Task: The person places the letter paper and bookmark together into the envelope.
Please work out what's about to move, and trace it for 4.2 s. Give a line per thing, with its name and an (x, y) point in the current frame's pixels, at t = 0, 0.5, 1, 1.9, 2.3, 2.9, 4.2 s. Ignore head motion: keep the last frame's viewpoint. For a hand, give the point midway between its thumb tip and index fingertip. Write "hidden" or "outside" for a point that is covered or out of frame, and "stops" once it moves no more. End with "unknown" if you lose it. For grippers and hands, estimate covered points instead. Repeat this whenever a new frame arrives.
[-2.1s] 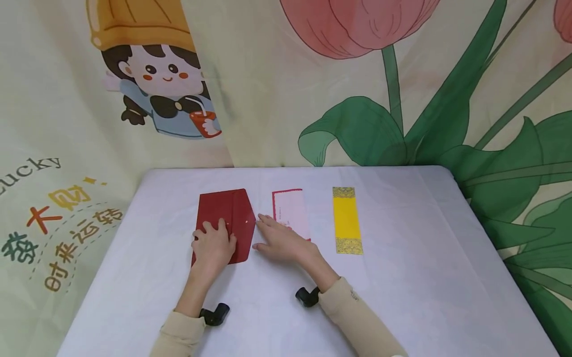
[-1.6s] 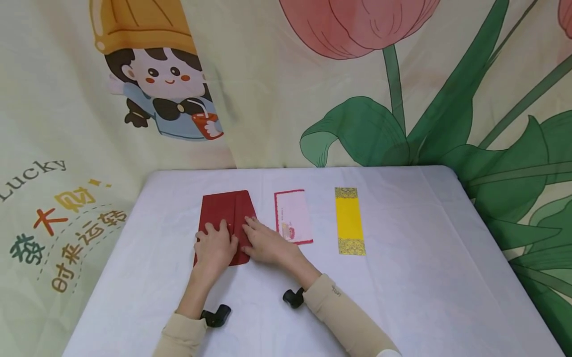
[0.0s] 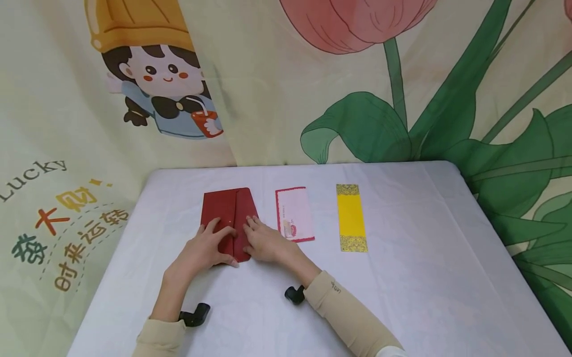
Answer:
white letter paper with red border: (294, 215) (294, 215) (294, 215) (294, 215) (294, 216) (289, 216) (278, 214)
right hand: (231, 236) (233, 237) (245, 227) (280, 217) (281, 221) (288, 213) (278, 210)

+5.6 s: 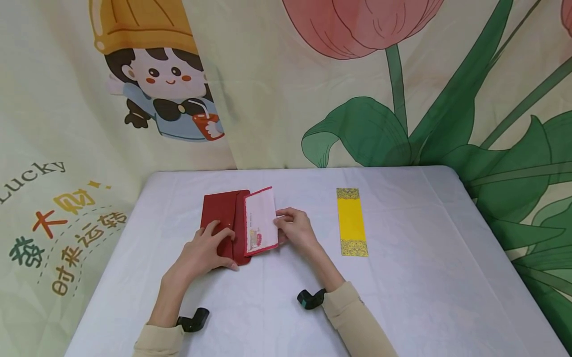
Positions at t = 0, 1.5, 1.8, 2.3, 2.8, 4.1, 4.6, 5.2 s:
white letter paper with red border: (261, 221) (250, 224) (247, 224) (246, 226) (244, 226) (243, 227) stops
right hand: (260, 217) (248, 219) (245, 220) (245, 222) (242, 222) (241, 222) (237, 224) (234, 225)

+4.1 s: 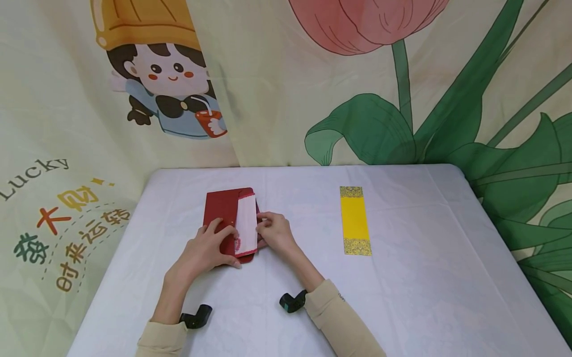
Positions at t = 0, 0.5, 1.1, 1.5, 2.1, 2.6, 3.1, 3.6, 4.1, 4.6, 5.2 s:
right hand: (243, 220) (240, 222) (237, 223) (234, 224) (229, 224) (227, 223) (225, 224) (224, 224) (238, 222) (270, 211) (306, 203)

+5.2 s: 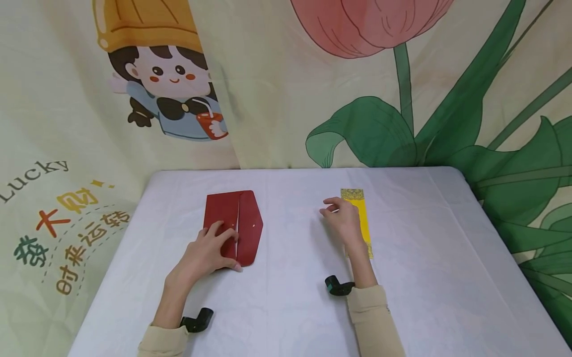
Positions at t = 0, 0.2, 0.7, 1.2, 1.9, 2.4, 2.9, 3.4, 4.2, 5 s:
yellow bookmark with patterned ends: (358, 220) (358, 220) (358, 220) (358, 220) (356, 223) (352, 222) (341, 215) (326, 211) (314, 214) (302, 217)
right hand: (307, 205) (320, 205) (344, 210) (344, 219) (341, 220) (347, 217) (338, 209) (322, 206) (309, 208) (298, 210)

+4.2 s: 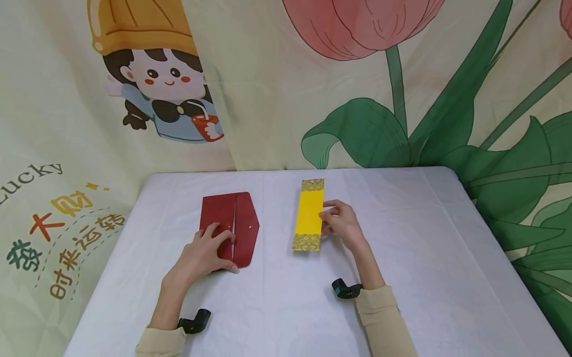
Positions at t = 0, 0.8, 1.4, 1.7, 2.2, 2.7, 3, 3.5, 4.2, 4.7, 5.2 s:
yellow bookmark with patterned ends: (309, 214) (298, 218) (290, 220) (285, 221) (279, 223) (273, 224) (272, 225) (267, 225) (264, 227) (261, 227) (258, 226)
right hand: (305, 208) (294, 211) (286, 212) (280, 213) (274, 215) (269, 217) (268, 216) (264, 217) (259, 217) (257, 217) (253, 217)

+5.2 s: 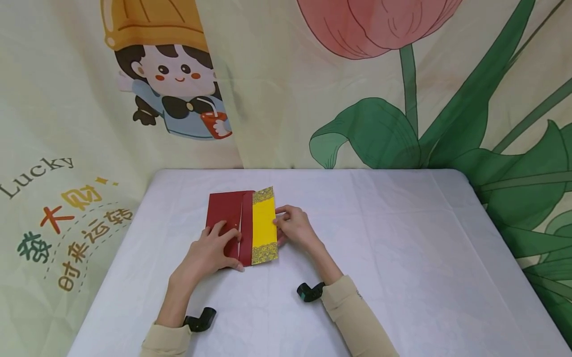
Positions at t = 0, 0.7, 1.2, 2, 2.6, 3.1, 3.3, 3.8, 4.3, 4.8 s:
yellow bookmark with patterned ends: (265, 225) (257, 226) (255, 225) (254, 226) (251, 227) (249, 228) stops
right hand: (259, 216) (253, 218) (252, 218) (250, 219) (245, 221) (242, 221) (243, 222) (241, 224) (237, 225) (237, 227)

